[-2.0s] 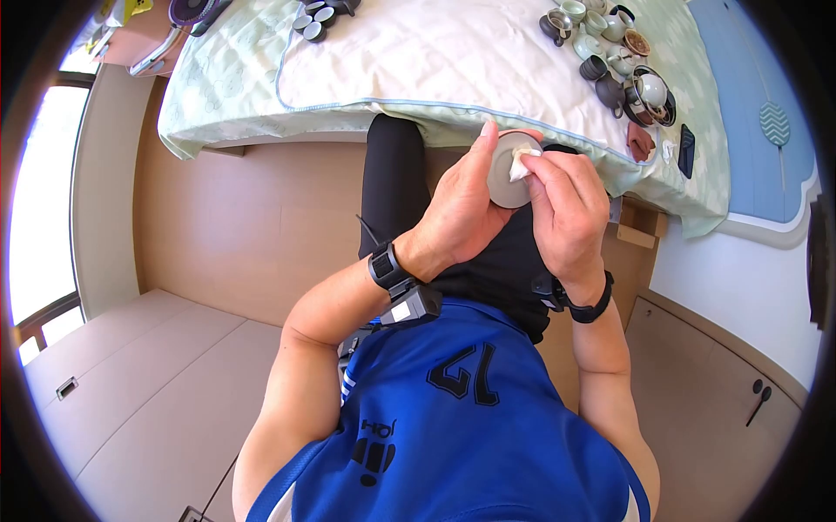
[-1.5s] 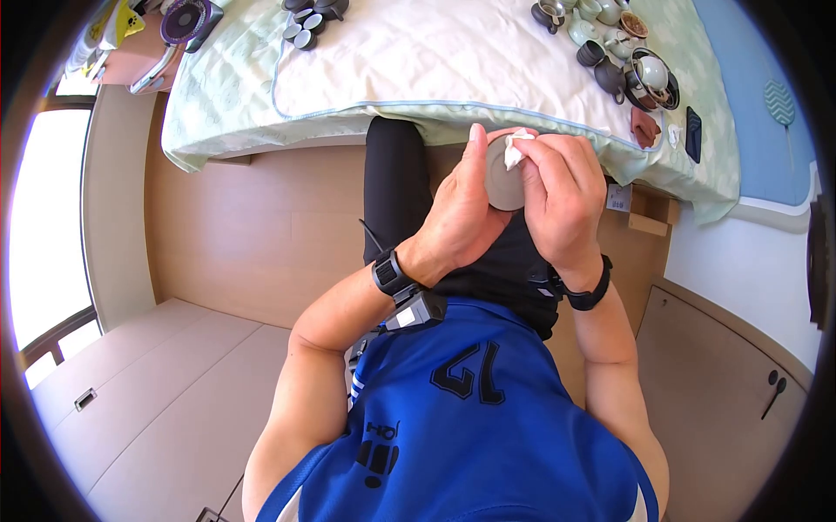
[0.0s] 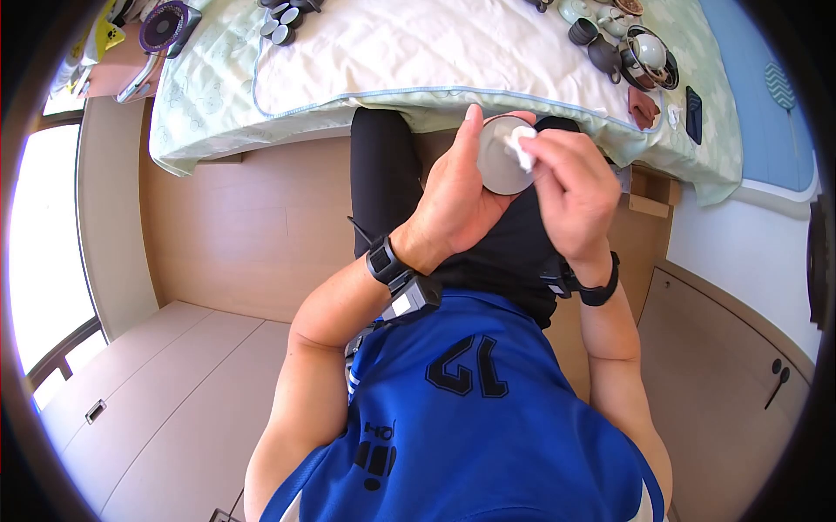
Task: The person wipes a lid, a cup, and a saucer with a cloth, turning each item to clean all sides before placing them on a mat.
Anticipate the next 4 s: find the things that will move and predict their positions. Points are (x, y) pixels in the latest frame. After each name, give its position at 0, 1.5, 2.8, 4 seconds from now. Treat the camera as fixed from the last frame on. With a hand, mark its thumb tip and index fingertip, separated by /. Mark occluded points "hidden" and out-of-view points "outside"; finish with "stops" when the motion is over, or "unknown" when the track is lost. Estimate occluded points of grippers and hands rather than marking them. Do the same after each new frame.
dark saucer with white interior: (506, 155) (475, 139) (478, 179) (494, 174)
small white wiping cloth: (522, 145) (487, 169) (506, 165) (500, 198)
left hand: (468, 107)/(528, 119) (452, 93)/(498, 104) (446, 125)/(501, 139) (473, 121)/(522, 141)
right hand: (536, 157)/(531, 140) (490, 170)/(487, 156) (514, 178)/(515, 158) (510, 197)/(505, 183)

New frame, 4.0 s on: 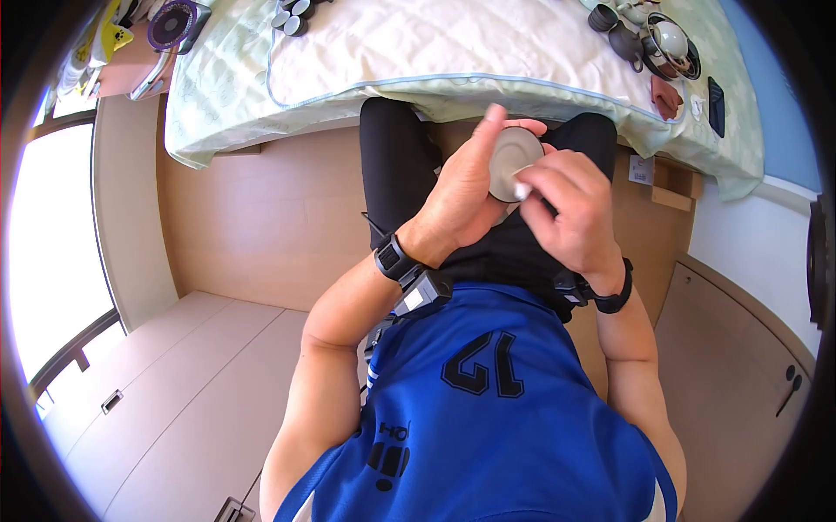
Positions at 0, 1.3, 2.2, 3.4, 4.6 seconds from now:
dark saucer with white interior: (515, 164) (504, 184) (515, 163) (499, 158) (519, 162)
small white wiping cloth: (521, 189) (543, 157) (548, 142) (501, 186) (581, 134)
left hand: (492, 109)/(543, 129) (513, 150)/(537, 177) (484, 118)/(547, 129) (473, 118)/(526, 135) (533, 162)/(546, 143)
right hand: (531, 189)/(526, 173) (537, 160)/(536, 146) (545, 141)/(540, 134) (504, 192)/(505, 179) (600, 139)/(598, 113)

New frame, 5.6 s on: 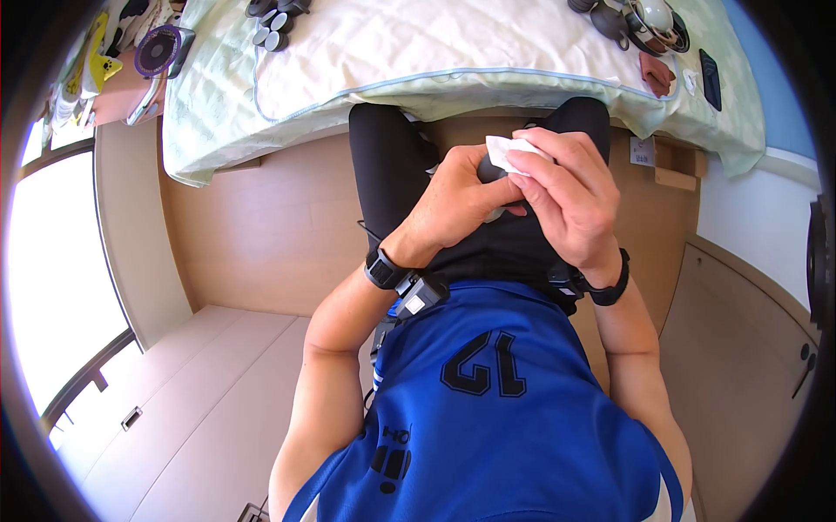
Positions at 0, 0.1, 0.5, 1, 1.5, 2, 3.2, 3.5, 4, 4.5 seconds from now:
dark saucer with white interior: (495, 170) (503, 173) (506, 178) (512, 173) (508, 167) (518, 170) (521, 188) (520, 185) (506, 193) (498, 199)
small white wiping cloth: (512, 154) (518, 143) (510, 149) (547, 149) (559, 143) (563, 153) (582, 150) (561, 161) (555, 174) (542, 171)
left hand: (527, 184)/(531, 177) (534, 187)/(535, 181) (525, 201)/(526, 194) (526, 187)/(526, 181) (528, 178)/(531, 163) (540, 184)/(542, 166) (536, 182)/(550, 166) (533, 188)/(541, 164) (520, 195)/(528, 172) (515, 206)/(523, 181)
right hand: (523, 169)/(521, 150) (531, 158)/(530, 142) (523, 161)/(525, 149) (547, 150)/(550, 138) (563, 165)/(557, 138) (573, 160)/(560, 134) (600, 143)/(597, 123) (574, 155)/(566, 138) (561, 159)/(554, 133) (554, 159)/(545, 149)

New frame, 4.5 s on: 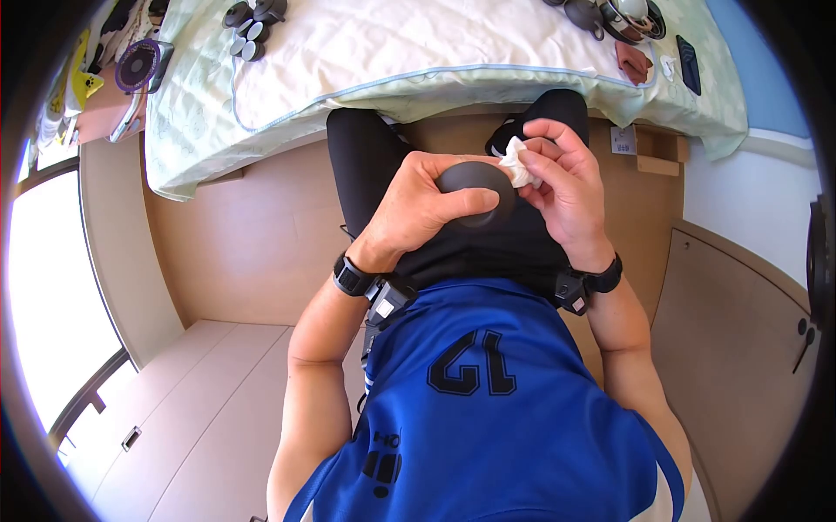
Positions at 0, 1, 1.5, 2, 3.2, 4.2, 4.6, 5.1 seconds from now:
dark saucer with white interior: (475, 194) (473, 198) (483, 190) (474, 154) (453, 156) (437, 156) (443, 157) (457, 171)
small white wiping cloth: (519, 163) (521, 165) (549, 131) (512, 170) (472, 170) (481, 158) (490, 159) (481, 178)
left hand: (493, 200)/(500, 175) (482, 196)/(501, 170) (492, 176)/(513, 155) (465, 153)/(479, 131) (413, 119)/(468, 101) (403, 125)/(441, 109) (418, 129)/(444, 117) (439, 132)/(469, 126)
right hand: (530, 150)/(521, 141) (516, 190)/(510, 136) (560, 132)/(546, 102) (503, 171)/(502, 148) (472, 168)/(461, 150) (477, 157)/(473, 138) (482, 160)/(477, 141) (474, 181)/(470, 160)

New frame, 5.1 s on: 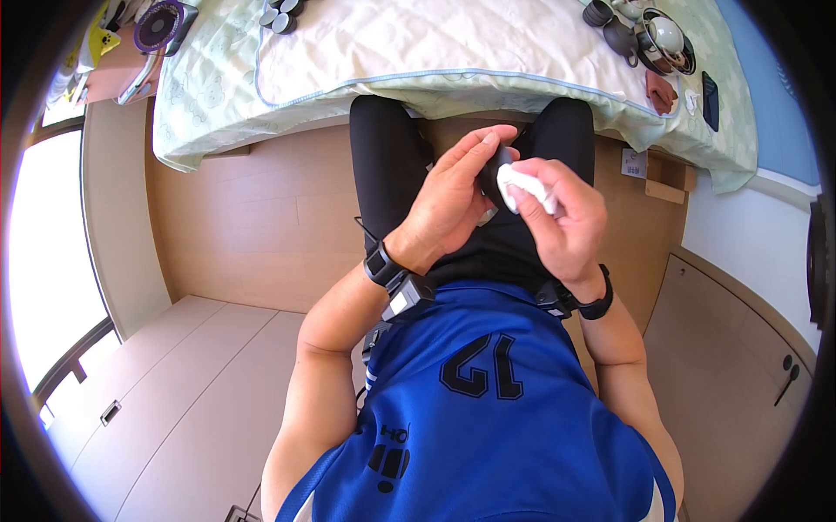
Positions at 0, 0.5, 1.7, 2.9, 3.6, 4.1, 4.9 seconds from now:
dark saucer with white interior: (496, 176) (486, 186) (477, 181) (332, 103) (258, 50) (264, 48) (287, 49)
small white wiping cloth: (525, 188) (526, 186) (499, 188) (513, 169) (476, 156) (468, 154) (485, 89)
left hand: (485, 135)/(513, 133) (471, 129)/(526, 147) (483, 139)/(514, 135) (327, 102)/(354, 87) (263, 60)/(261, 59) (264, 59)/(261, 62) (282, 60)/(281, 64)
right hand: (518, 190)/(517, 168) (517, 191)/(519, 170) (490, 185)/(487, 168) (501, 169)/(500, 157) (469, 157)/(469, 146) (462, 156)/(461, 145) (478, 87)/(476, 79)

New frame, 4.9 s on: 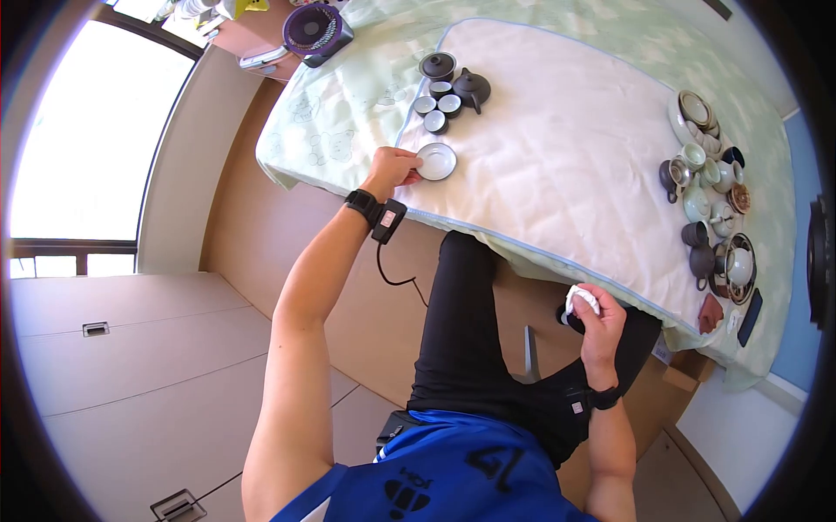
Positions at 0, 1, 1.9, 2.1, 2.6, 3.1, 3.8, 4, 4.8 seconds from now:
dark saucer with white interior: (435, 162) (446, 158) (446, 158) (446, 158) (442, 161) (446, 159) (429, 130) (416, 71) (442, 66)
small white wiping cloth: (581, 300) (621, 242) stops
dark lidded tea cup: (438, 67) (443, 64) (438, 149) (441, 152) (434, 150) (437, 151) (423, 124) (408, 66) (437, 59)
left hand: (422, 161)/(419, 161) (454, 78)/(439, 52) (439, 167)/(442, 130) (446, 178)/(446, 129) (447, 180)/(423, 116) (451, 178)/(433, 121) (437, 146)/(418, 96) (427, 89)/(403, 52) (450, 73)/(438, 44)
right hand: (577, 297)/(578, 286) (624, 239)/(622, 231) stops

